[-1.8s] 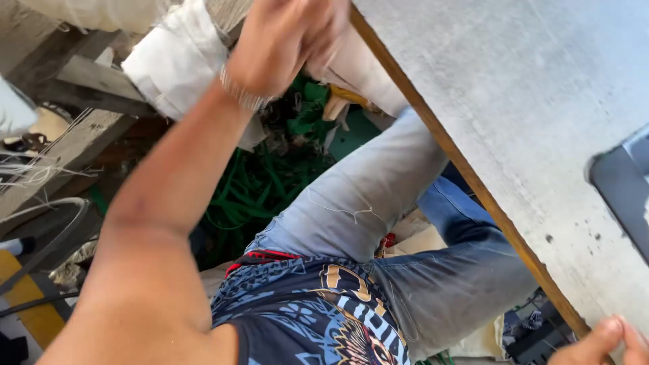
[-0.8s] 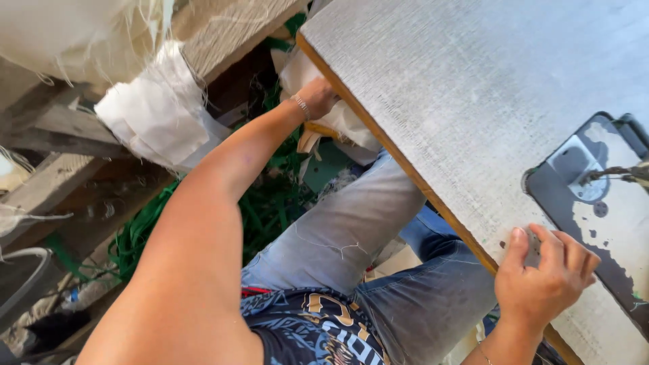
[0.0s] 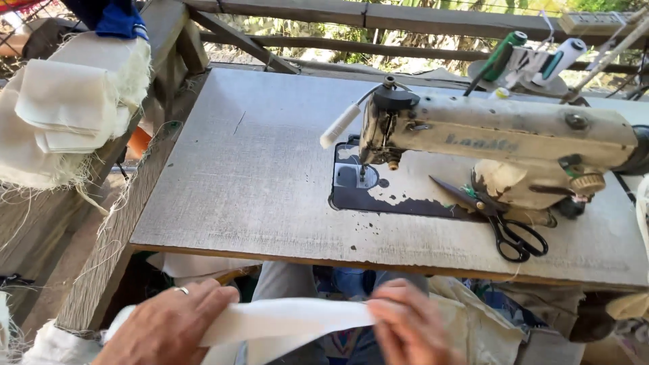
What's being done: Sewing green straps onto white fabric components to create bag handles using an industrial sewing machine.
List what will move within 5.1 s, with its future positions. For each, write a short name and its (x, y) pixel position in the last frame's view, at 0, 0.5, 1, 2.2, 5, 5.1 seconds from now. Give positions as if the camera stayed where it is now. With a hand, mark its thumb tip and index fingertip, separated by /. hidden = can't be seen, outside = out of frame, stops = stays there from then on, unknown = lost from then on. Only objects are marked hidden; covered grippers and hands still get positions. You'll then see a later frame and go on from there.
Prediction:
large white fabric panel: (284, 322) (322, 305) (329, 234) (333, 234) stops
left hand: (209, 334)/(234, 294) (137, 290)/(173, 258) (308, 214)/(318, 187) (316, 210)/(311, 183) outside outside
right hand: (373, 317)/(368, 306) (565, 331)/(555, 303) (403, 186)/(407, 165) (393, 224)/(400, 196) unknown

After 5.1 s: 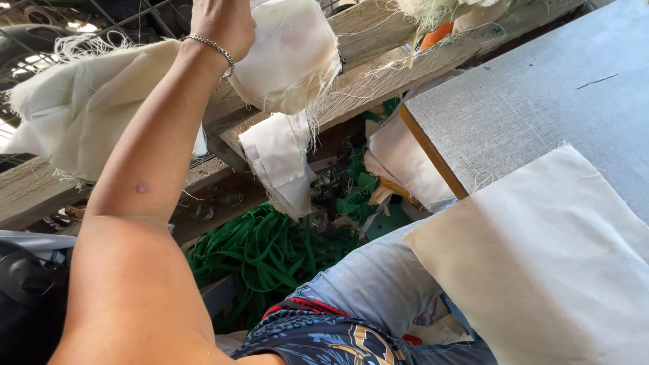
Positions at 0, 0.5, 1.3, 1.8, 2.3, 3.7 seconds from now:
large white fabric panel: (548, 264) (548, 264) (548, 264) (526, 291) (529, 291) (526, 281)
small white fabric pocket piece: (284, 53) (512, 227) (562, 345) (617, 281) (611, 271) (624, 268)
left hand: (244, 16)/(243, 15) (475, 260)/(473, 233) (559, 311)/(600, 272) (611, 241)/(630, 242) (618, 229)/(618, 234) (608, 138)/(642, 127)

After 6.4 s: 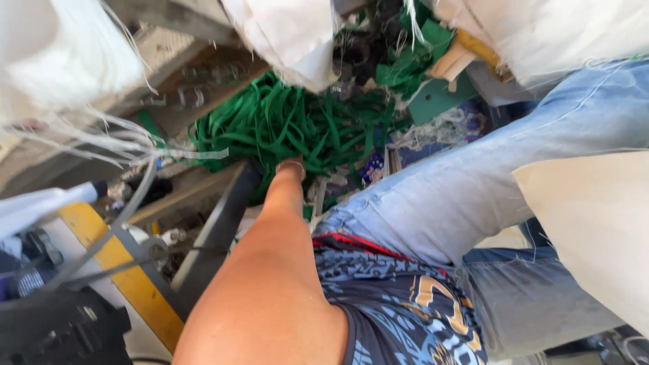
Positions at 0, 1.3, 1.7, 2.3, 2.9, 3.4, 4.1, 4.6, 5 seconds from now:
large white fabric panel: (593, 228) (593, 228) (593, 228) (593, 228) (593, 228) (648, 209) (638, 207) (643, 212) (633, 206)
left hand: (284, 232)/(293, 215) outside outside outside outside outside outside outside outside

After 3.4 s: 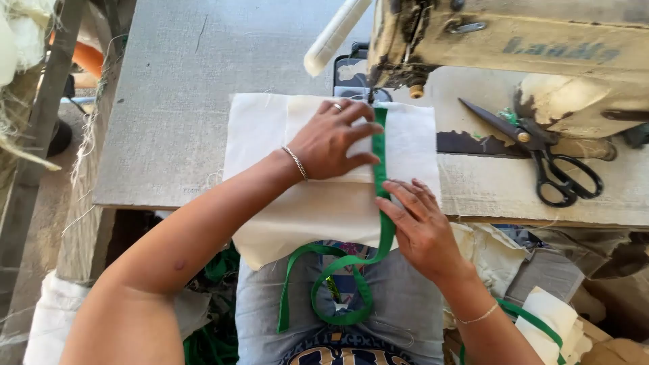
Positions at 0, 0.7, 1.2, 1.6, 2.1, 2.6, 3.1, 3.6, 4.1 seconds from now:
green strap: (384, 203) (384, 197) (388, 195) (400, 191) (395, 182) (388, 179) (384, 171) stops
left hand: (379, 157)/(379, 130) (381, 173)/(382, 134) (383, 176)/(384, 138) (381, 166)/(384, 141) (383, 168)/(385, 137) (384, 171)/(382, 137) (381, 172)/(380, 135) stops
right hand: (389, 213)/(372, 200) (391, 205)/(371, 193) (402, 206)/(379, 193) (402, 199)/(398, 191) (398, 193)/(391, 184) (386, 192)/(384, 179) (381, 191)/(378, 178) (390, 191)/(380, 179) (388, 202)/(376, 184)

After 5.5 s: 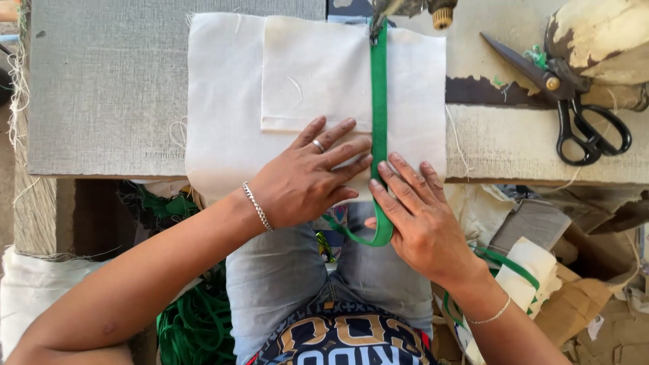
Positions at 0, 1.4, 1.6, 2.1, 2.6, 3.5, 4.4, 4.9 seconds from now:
large white fabric panel: (316, 120) (316, 106) (319, 107) (319, 109) (326, 83) (303, 32) (323, 32) (306, 12)
green strap: (380, 137) (379, 132) (379, 133) (378, 130) (382, 107) (379, 77) (382, 82) (379, 75)
left hand: (358, 196)/(373, 159) (368, 209)/(363, 206) (366, 215)/(360, 217) (365, 216)/(370, 213) (367, 197)/(378, 189) (367, 117)/(377, 109) (308, 22)/(309, 4) (365, 25)/(374, 18)
right hand: (366, 222)/(370, 184) (369, 210)/(371, 196) (374, 209)/(371, 198) (374, 211)/(368, 204) (379, 193)/(372, 182) (379, 104)/(374, 100) (382, 157)/(373, 145) (366, 141)/(371, 106)

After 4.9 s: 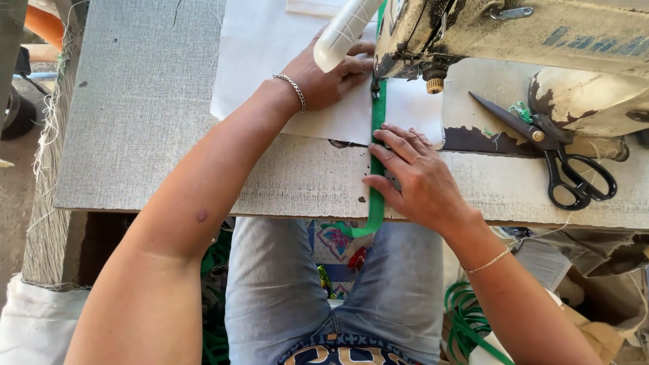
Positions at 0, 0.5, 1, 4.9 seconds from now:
large white fabric panel: (314, 66) (324, 52) (305, 53) (423, 159)
green strap: (378, 122) (380, 120) (390, 121) (378, 172)
left hand: (366, 76)/(374, 70) (364, 74)/(382, 63) (355, 85)/(361, 71) (386, 175)/(380, 121)
right hand: (366, 179)/(371, 148) (364, 172)/(371, 140) (413, 191)/(409, 174) (626, 337)/(636, 346)

